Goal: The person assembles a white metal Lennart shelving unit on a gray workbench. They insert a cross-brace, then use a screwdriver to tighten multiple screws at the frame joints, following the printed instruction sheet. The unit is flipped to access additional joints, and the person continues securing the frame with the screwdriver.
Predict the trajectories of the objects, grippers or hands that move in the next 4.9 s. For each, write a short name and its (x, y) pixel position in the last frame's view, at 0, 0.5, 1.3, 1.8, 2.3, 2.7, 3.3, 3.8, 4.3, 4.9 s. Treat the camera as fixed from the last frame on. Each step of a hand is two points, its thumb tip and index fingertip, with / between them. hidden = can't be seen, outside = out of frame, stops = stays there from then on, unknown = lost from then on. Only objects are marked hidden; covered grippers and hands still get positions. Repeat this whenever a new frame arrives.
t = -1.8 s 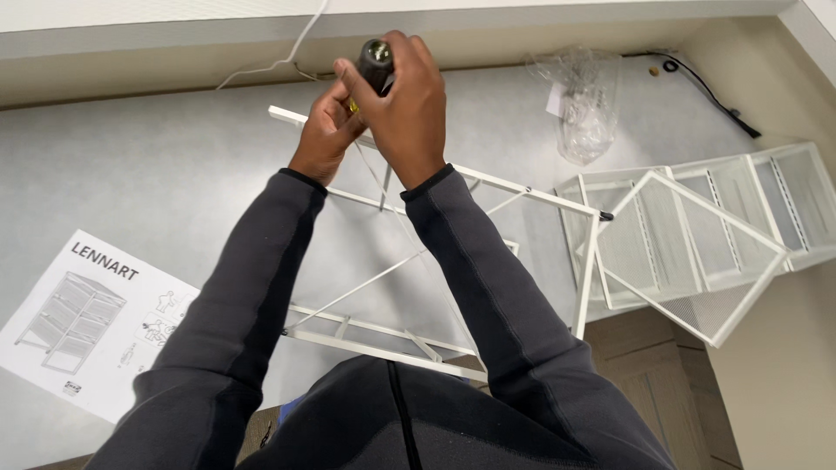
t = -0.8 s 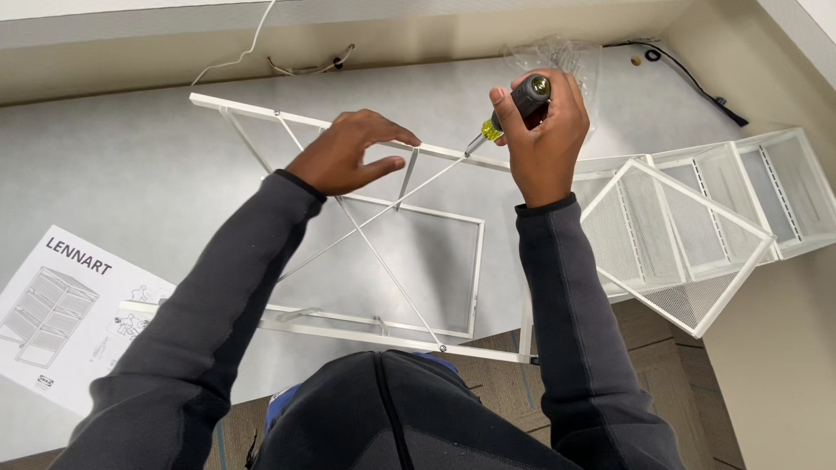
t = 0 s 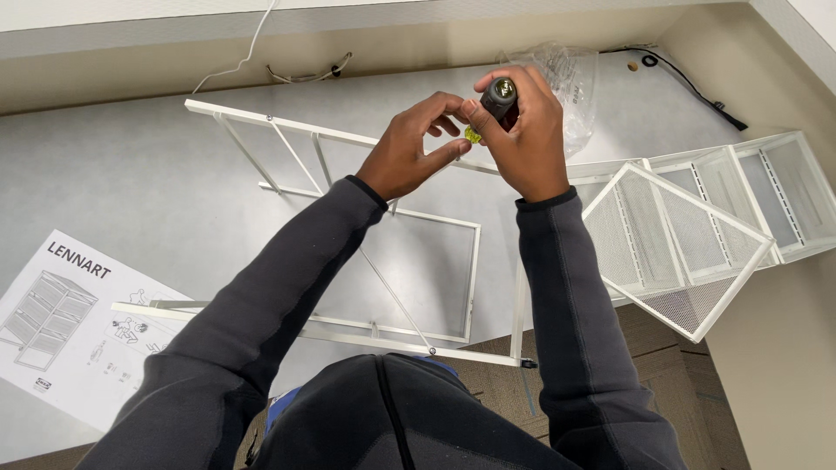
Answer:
black and yellow screwdriver: (487, 114) (490, 112) (490, 107) (477, 93) (488, 105) (494, 110) (503, 132) (519, 224) (488, 363) (475, 377)
white metal shelving frame: (372, 245) (372, 245) (372, 245) (372, 245) (372, 245) (372, 245) (372, 245) (357, 245) stops
left hand: (468, 142)/(471, 116) (490, 140)/(478, 108) (486, 121)/(485, 79) (486, 106)/(487, 77) (484, 119)/(491, 108) (480, 113)/(505, 109) (479, 147)/(487, 126) (433, 370)/(444, 337) (437, 373)/(439, 349) (437, 357)/(444, 345)
right hand: (466, 99)/(478, 91) (467, 84)/(500, 100) (470, 80)/(501, 56) (480, 81)/(488, 50) (483, 96)/(504, 71) (492, 103)/(495, 63) (503, 119)/(519, 99) (548, 216)/(566, 184) (519, 370)/(542, 341) (494, 382)/(521, 357)

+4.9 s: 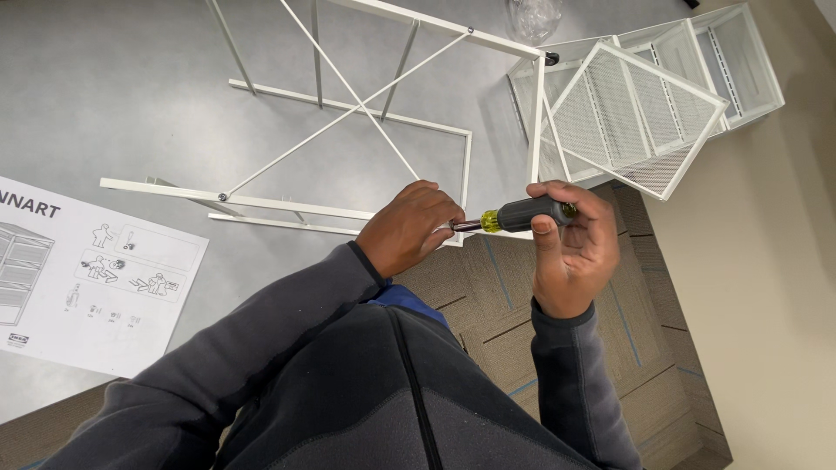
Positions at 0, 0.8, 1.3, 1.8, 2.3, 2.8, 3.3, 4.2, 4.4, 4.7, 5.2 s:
black and yellow screwdriver: (516, 217) (505, 213) (504, 213) (508, 210) (506, 191) (512, 193) (521, 205) (503, 200) (505, 205) (501, 203) (496, 201)
left hand: (454, 234)/(460, 221) (459, 232)/(459, 224) (472, 228)/(476, 214) (513, 229)/(517, 187) (506, 201)/(526, 163) (500, 209)/(493, 157) (506, 224)/(504, 193) (497, 226)/(496, 201) (497, 229)/(492, 209) (493, 232)/(462, 214) (499, 232)/(512, 210)
right hand: (538, 214)/(556, 192) (539, 219)/(532, 176) (513, 214)/(528, 170) (539, 208)/(528, 157) (534, 208)/(546, 147) (534, 185)/(551, 149) (531, 180)/(572, 185) (509, 207)/(525, 159) (507, 207)/(531, 171) (497, 194)/(533, 181) (488, 198)/(526, 170)

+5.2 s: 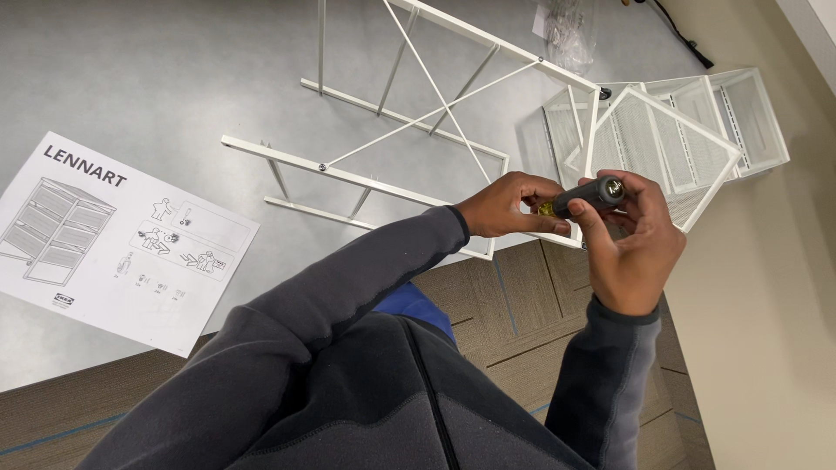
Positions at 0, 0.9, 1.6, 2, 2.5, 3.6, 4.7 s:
black and yellow screwdriver: (572, 202) (640, 231) (565, 216) (413, 213) (383, 203) (628, 114) outside
white metal shelving frame: (439, 127) (439, 127) (435, 138) (444, 133) (468, 134) (453, 147) (477, 144)
left hand: (570, 232)/(581, 214) (427, 184)/(430, 172) (217, 151)/(270, 141) (239, 156)/(292, 163) (309, 166)/(360, 166) (245, 139)/(252, 134) (300, 229)/(299, 254)
right hand: (572, 197)/(609, 175) (682, 273)/(675, 262) (528, 254)/(537, 206) (391, 222)/(405, 212) (355, 185)/(372, 185) (558, 79)/(578, 50) outside

